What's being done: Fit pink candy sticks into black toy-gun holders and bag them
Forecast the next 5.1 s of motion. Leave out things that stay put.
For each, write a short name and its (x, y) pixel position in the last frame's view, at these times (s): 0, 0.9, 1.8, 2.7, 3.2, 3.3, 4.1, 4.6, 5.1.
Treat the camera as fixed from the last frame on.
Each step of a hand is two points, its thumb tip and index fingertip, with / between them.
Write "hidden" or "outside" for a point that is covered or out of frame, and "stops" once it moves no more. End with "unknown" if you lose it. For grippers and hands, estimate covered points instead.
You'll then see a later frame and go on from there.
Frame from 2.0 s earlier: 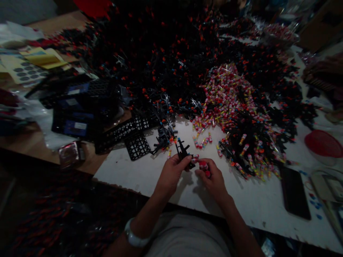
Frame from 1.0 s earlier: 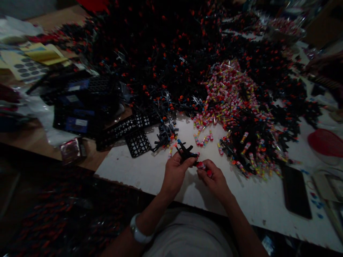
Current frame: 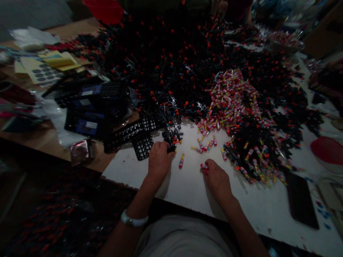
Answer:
black toy gun: (170, 148) (191, 156) (191, 155) hidden hidden hidden hidden hidden hidden
black toy gun: hidden (178, 137) (178, 137) (183, 142) (178, 141) (178, 141) (191, 146) (187, 159) (189, 159)
small bunch of pink candy sticks: (205, 168) (211, 169) (209, 173) (213, 162) (209, 157) (208, 156) (202, 149) (206, 166) (204, 167)
left hand: (172, 153)/(169, 148) (200, 159)/(197, 156) (199, 159)/(194, 157) (181, 151)/(182, 139) (175, 150)/(180, 139) (175, 150)/(180, 140) (190, 155)/(192, 155) (198, 161)/(197, 162) (198, 163)/(197, 161)
right hand: (205, 169)/(206, 164) (206, 168)/(205, 170) (205, 172)/(203, 171) (210, 162)/(209, 156) (195, 142)/(191, 139) (193, 139)/(189, 135) (198, 151)/(198, 147) (207, 169)/(203, 165) (205, 170)/(199, 169)

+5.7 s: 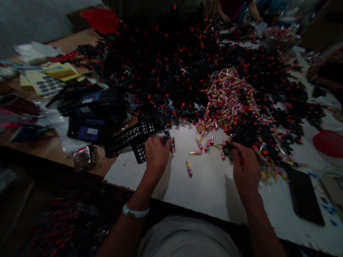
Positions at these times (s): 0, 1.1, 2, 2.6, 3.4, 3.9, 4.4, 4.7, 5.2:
black toy gun: (168, 140) (178, 158) (186, 157) hidden hidden hidden hidden hidden hidden
black toy gun: (160, 147) (160, 147) (160, 147) (173, 149) (181, 158) (180, 158) (183, 160) (181, 159) (180, 160)
pink candy stick: (189, 169) (189, 169) (189, 169) (185, 173) (201, 162) (198, 166) (199, 170) (199, 170) (196, 166)
pink candy stick: (195, 153) (201, 163) (203, 167) hidden hidden hidden hidden hidden hidden
left hand: (171, 140)/(164, 140) (188, 158)/(188, 157) (190, 158)/(189, 155) (176, 152)/(174, 148) (191, 159)/(190, 160) (190, 160)/(189, 160) (192, 165)/(191, 162) (189, 164)/(188, 161) (193, 164)/(189, 160)
right hand: (234, 151)/(233, 142) (196, 164)/(197, 159) (206, 168)/(201, 164) (189, 173)/(185, 173) (198, 164)/(198, 164) (197, 169)/(194, 169) (199, 171)/(195, 176) (197, 170)/(193, 175) (198, 168)/(198, 170)

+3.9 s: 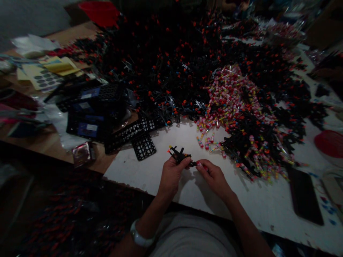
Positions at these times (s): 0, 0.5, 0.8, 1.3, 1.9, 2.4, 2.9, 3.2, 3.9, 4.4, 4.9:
black toy gun: hidden hidden hidden hidden hidden hidden hidden hidden (179, 139) (175, 143) (176, 155)
pink candy stick: hidden hidden hidden hidden hidden hidden hidden (199, 142) hidden hidden (200, 163)
left hand: (191, 158)/(189, 158) (193, 164)/(192, 160) (190, 162)/(189, 159) (194, 162)/(190, 158) (194, 160)/(190, 156) (193, 163)/(189, 160) (192, 146)/(191, 138) (190, 119)/(190, 106) (180, 145)/(187, 142) (171, 150)/(172, 150) (188, 158)/(187, 158)
right hand: (198, 167)/(195, 167) (200, 169)/(196, 174) (198, 168)/(194, 173) (199, 166)/(199, 168) (201, 167)/(198, 166) (198, 168)/(197, 173) (248, 157)/(249, 147) (209, 147)/(200, 139) (196, 153)/(192, 152) (183, 153)/(184, 148) (199, 166)/(197, 162)

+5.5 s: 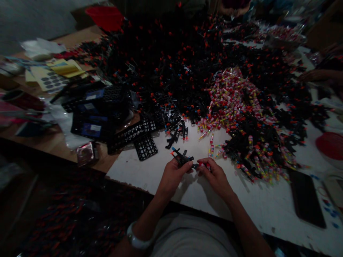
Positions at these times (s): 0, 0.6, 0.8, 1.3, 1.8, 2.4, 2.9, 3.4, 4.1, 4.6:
black toy gun: (183, 158) (233, 144) hidden hidden hidden hidden hidden hidden hidden hidden
black toy gun: (184, 132) (184, 132) (181, 125) (183, 138) (188, 146) (184, 153) (185, 154) (187, 154) hidden hidden
black toy gun: hidden hidden hidden hidden hidden (165, 143) (165, 143) (165, 143) (169, 143) (180, 147)
pink candy stick: (212, 149) (212, 149) (212, 149) hidden hidden (203, 159) (205, 161) (203, 166) hidden hidden
pink candy stick: hidden hidden hidden hidden hidden hidden hidden (202, 135) (202, 132) (196, 149)
left hand: (193, 163)/(191, 163) (196, 147)/(193, 141) (187, 129)/(178, 125) (183, 143)/(180, 139) (185, 151)/(188, 145) (194, 155)/(193, 155) (194, 156)/(194, 157) (193, 158)/(193, 158) (169, 150)/(165, 145) (182, 150)/(174, 146)
right hand: (200, 167)/(198, 164) (240, 155)/(244, 144) (233, 150)/(226, 141) (209, 158)/(201, 156) (199, 144)/(194, 140) (201, 161)/(198, 157) (203, 162)/(200, 159) (199, 166)/(198, 168) (207, 142)/(200, 136) (195, 153)/(194, 150)

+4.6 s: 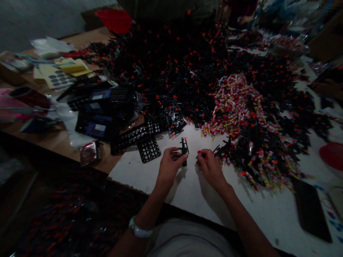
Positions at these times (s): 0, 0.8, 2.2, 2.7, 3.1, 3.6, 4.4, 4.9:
black toy gun: (184, 151) (186, 155) (223, 150) hidden hidden hidden hidden hidden
pink candy stick: (200, 153) (202, 166) (237, 170) hidden hidden hidden hidden hidden
handful of pink candy sticks: hidden hidden hidden (207, 128) (198, 140) (197, 140) (190, 145) (194, 144)
left hand: (186, 154)/(178, 150) (195, 158)/(192, 158) (206, 160)/(206, 154) (207, 137)/(211, 129) (192, 158)/(197, 149) (184, 158)/(183, 146) (176, 156)/(176, 154) (174, 152)/(175, 149)
right hand: (199, 157)/(197, 154) (202, 169)/(199, 168) (229, 167)/(230, 160) (215, 130)/(213, 124) (210, 150)/(202, 140) (211, 150)/(204, 145) (198, 147)/(197, 147) (195, 146)/(195, 146)

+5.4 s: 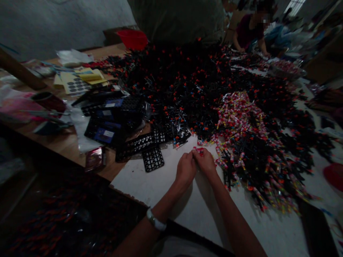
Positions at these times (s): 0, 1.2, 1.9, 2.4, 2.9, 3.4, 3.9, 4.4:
black toy gun: hidden (183, 169) (189, 164) (192, 171) stops
handful of pink candy sticks: (199, 151) (208, 151) (206, 165) (220, 175) (211, 187) (218, 187) (217, 185) (213, 188)
black perforated plastic tray: (153, 159) (144, 167) stops
black perforated plastic tray: (160, 137) (166, 142) stops
left hand: (192, 159)/(196, 155) (188, 158)/(190, 148) (189, 168)/(190, 161) (204, 173)/(202, 172) (211, 175)/(210, 177) (206, 177)/(204, 174) stops
right hand: (194, 150)/(197, 154) (204, 152)/(205, 149) (204, 165)/(199, 160) (208, 174)/(211, 169) (210, 183)/(205, 178) (211, 185)/(212, 183) (212, 184)/(211, 181) (211, 186)/(209, 184)

